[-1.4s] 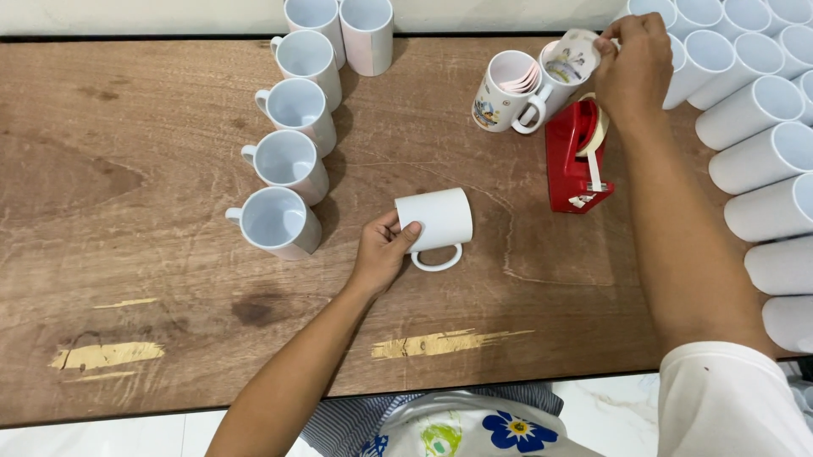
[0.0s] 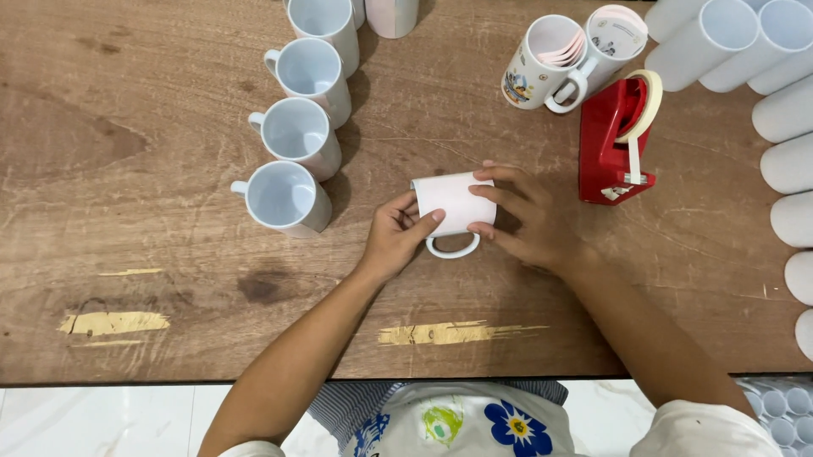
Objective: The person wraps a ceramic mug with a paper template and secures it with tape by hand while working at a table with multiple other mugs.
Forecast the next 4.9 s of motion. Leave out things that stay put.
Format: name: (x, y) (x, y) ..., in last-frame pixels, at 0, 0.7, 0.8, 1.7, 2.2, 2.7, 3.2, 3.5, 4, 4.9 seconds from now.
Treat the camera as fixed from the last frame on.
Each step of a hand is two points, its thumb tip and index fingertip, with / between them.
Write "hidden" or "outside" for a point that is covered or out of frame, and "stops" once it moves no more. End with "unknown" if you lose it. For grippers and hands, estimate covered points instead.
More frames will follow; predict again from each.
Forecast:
left hand: (445, 211)/(443, 194) (455, 224)/(432, 176) (456, 226)/(432, 178) stops

